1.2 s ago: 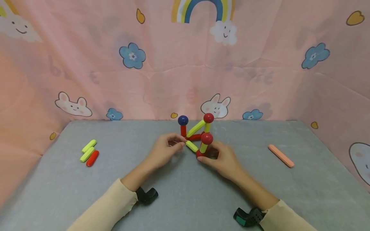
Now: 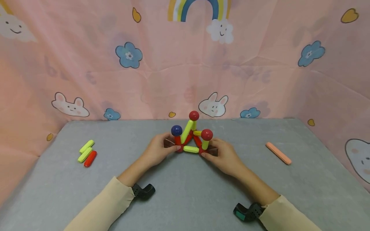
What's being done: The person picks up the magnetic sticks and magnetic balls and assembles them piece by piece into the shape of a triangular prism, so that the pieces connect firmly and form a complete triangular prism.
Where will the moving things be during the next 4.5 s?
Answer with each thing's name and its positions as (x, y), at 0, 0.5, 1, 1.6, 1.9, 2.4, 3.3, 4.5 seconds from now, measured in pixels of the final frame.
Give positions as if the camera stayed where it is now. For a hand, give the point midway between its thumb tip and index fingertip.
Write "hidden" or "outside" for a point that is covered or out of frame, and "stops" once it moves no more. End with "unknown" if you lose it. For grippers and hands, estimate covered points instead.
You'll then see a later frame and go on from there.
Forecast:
long peach magnetic stick: (278, 153) (278, 153) (270, 144) (261, 132) (227, 126) (187, 131) (188, 139) (184, 143)
left hand: (185, 145) (185, 143) (183, 129) (183, 130) (183, 130) (183, 130) (183, 130) (186, 133)
right hand: (207, 150) (222, 143) (268, 142) (260, 126) (227, 121) (188, 129) (192, 139) (211, 128)

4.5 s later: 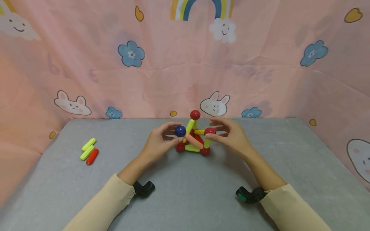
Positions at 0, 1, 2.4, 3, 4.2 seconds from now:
magnetic stick-and-ball structure: (194, 136) (191, 143) (190, 150) (190, 147) (192, 146)
short red magnetic stick: (92, 157) (92, 157) (128, 139) (190, 137) (195, 140)
left hand: (187, 132) (184, 138) (139, 141) (200, 138) (202, 142)
right hand: (213, 128) (208, 153) (201, 156) (200, 154) (201, 151)

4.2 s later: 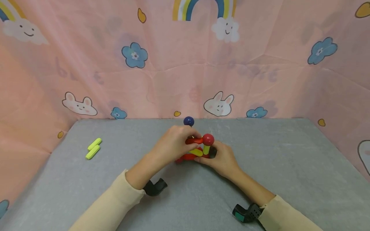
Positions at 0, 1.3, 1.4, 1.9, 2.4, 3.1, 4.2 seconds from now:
magnetic stick-and-ball structure: (195, 146) (188, 143) (188, 143) (194, 141) (193, 136) stops
short red magnetic stick: (194, 141) (182, 134) stops
short lime magnetic stick: (92, 152) (92, 152) (92, 152) (92, 152) (92, 152) (92, 152) (132, 133)
left hand: (205, 143) (178, 142) (180, 147) (193, 146) (186, 146) (105, 139) (141, 134)
right hand: (204, 152) (209, 152) (213, 145) (207, 145) (204, 146) (207, 150) (207, 150)

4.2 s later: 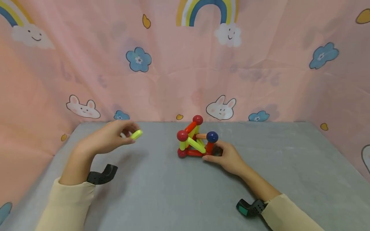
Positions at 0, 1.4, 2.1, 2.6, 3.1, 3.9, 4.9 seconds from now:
short lime magnetic stick: (136, 135) (197, 135) (197, 136) (197, 136) (193, 123) stops
left hand: (144, 137) (204, 137) (204, 137) (204, 137) (194, 135) (200, 132) (160, 130)
right hand: (209, 153) (210, 152) (211, 147) (217, 136) (210, 150) (209, 147) (206, 153)

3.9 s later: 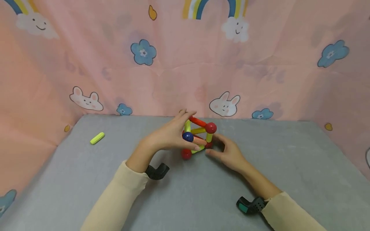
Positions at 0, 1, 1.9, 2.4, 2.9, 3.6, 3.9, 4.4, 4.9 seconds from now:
short lime magnetic stick: (98, 138) (98, 138) (104, 136) (152, 124) (195, 122) (195, 126) (196, 129) stops
left hand: (203, 128) (163, 124) (110, 137) (160, 125) (201, 124) (203, 129) (203, 132) stops
right hand: (211, 143) (209, 150) stops

